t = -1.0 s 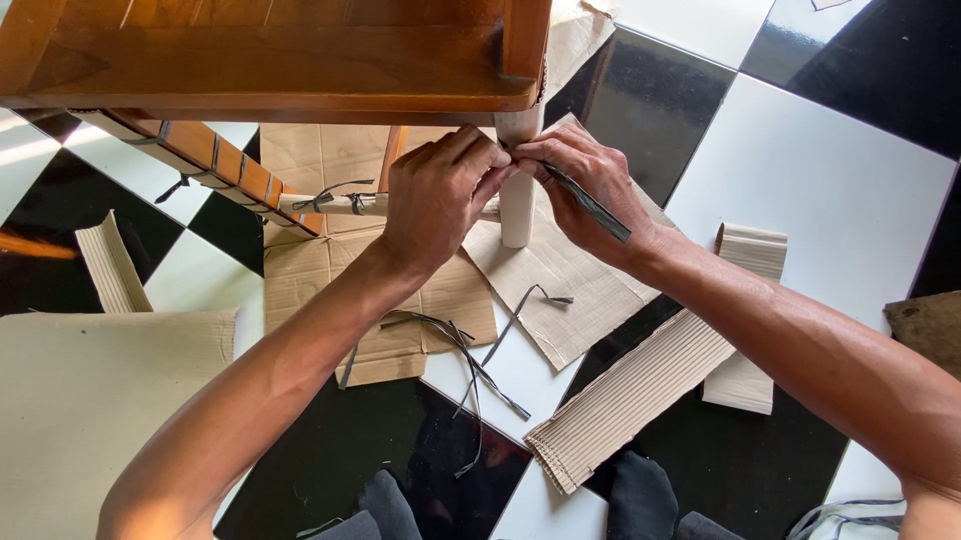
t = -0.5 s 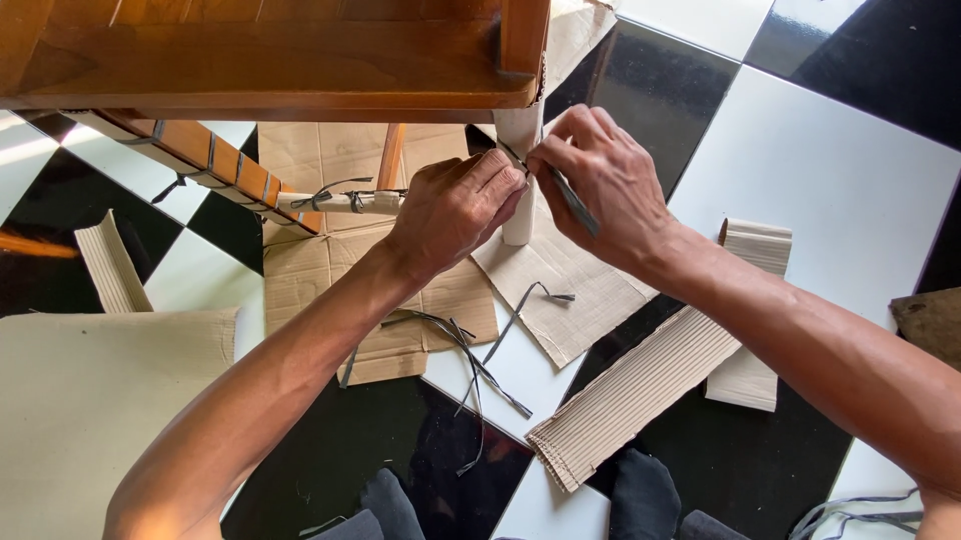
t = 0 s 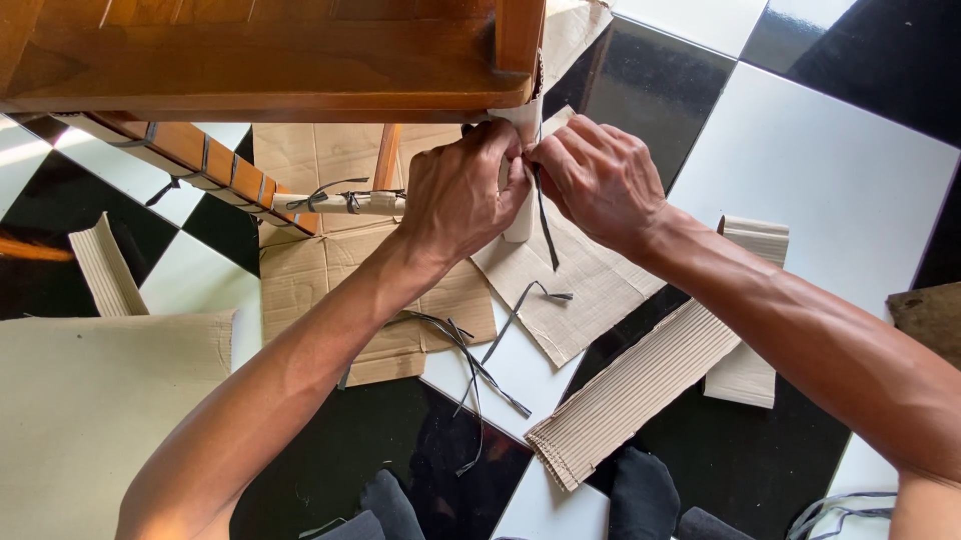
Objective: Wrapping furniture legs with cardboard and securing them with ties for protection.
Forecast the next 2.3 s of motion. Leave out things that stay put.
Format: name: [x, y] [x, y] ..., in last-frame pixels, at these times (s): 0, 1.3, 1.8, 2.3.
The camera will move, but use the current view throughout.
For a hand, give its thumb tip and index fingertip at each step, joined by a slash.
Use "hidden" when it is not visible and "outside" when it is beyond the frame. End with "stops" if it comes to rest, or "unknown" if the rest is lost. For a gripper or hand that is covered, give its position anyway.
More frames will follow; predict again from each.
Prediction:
black plastic tie strip: [536, 183] [560, 132] [556, 118] [562, 110]
right hand: [536, 154]/[547, 158] [552, 122]/[555, 132] [558, 122]/[557, 125] [556, 119]/[562, 115]

